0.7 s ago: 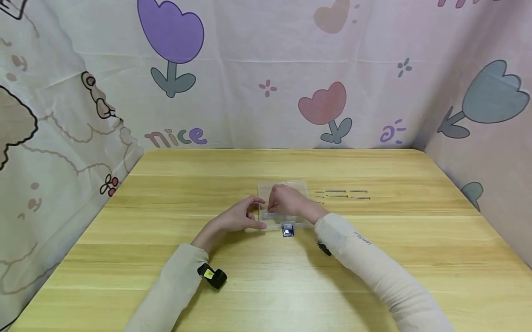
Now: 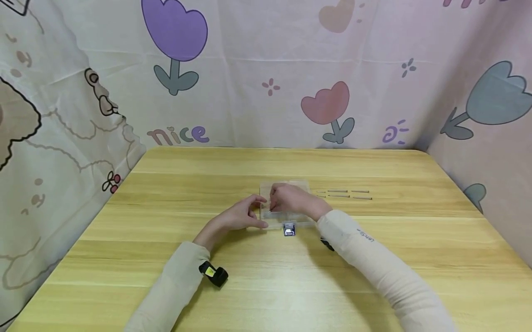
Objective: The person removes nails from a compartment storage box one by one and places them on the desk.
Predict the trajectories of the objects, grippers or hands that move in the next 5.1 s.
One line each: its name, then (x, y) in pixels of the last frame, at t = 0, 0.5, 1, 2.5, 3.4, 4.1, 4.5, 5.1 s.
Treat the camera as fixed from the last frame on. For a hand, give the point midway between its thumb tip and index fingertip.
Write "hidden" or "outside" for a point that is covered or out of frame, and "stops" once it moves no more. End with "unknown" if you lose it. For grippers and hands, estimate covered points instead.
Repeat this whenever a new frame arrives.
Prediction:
long dark metal nail: hidden hidden hidden (307, 191) (344, 196) (362, 204) stops
right hand: (267, 213) (267, 213) (267, 211) (302, 193) (341, 194) (358, 204) stops

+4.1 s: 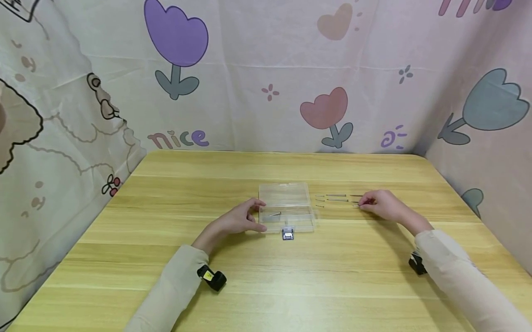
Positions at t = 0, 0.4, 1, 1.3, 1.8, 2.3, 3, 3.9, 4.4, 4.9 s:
right hand: (357, 208) (358, 209) (357, 209) (357, 209) (357, 209) (355, 205) (307, 205) (264, 213) stops

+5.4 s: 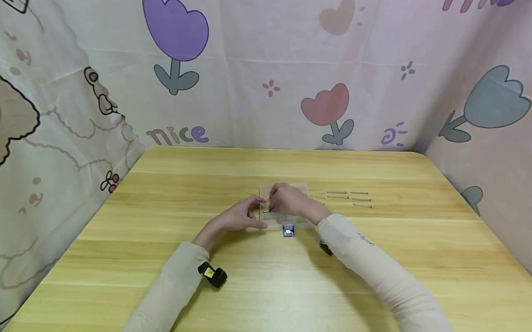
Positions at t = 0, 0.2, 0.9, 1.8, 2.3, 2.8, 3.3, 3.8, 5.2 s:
long dark metal nail: (269, 211) (270, 210) (269, 205) (289, 195) (311, 196) (330, 200) (355, 203) (362, 211) (361, 211)
right hand: (265, 212) (265, 212) (265, 208) (287, 196) (308, 198) (328, 201) (353, 202) (360, 213) (358, 213)

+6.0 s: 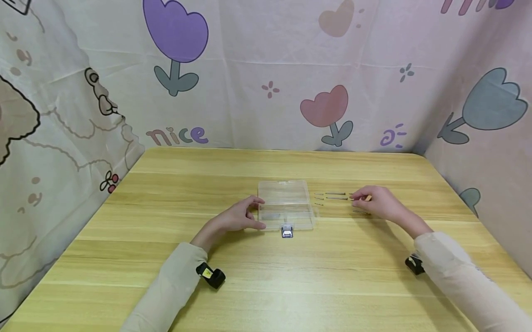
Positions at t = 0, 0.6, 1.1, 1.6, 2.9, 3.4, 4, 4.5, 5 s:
long dark metal nail: hidden hidden hidden hidden hidden (267, 211) (269, 211) (269, 206) (273, 197)
right hand: (349, 202) (299, 203) (273, 208) (262, 212) (264, 212) (263, 212) (263, 212) (263, 210) (268, 199)

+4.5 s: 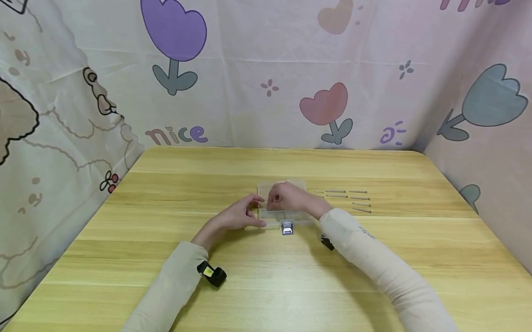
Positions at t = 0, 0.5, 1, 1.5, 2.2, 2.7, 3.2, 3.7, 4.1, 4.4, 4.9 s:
long dark metal nail: (269, 205) (273, 195) (286, 195) (311, 194) (341, 206) (357, 215) (361, 216) stops
right hand: (263, 209) (268, 198) (283, 197) (308, 196) (339, 209) (354, 216) (358, 218) (358, 219) (358, 219) (358, 219) (355, 211)

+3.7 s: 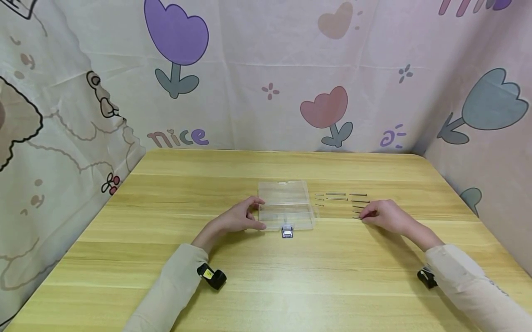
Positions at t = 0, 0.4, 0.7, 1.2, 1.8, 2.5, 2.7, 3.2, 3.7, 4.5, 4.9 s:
right hand: (358, 221) (358, 222) (358, 222) (355, 214) (313, 207) (275, 209) (269, 210) (266, 213) (258, 214) (262, 213) (263, 213)

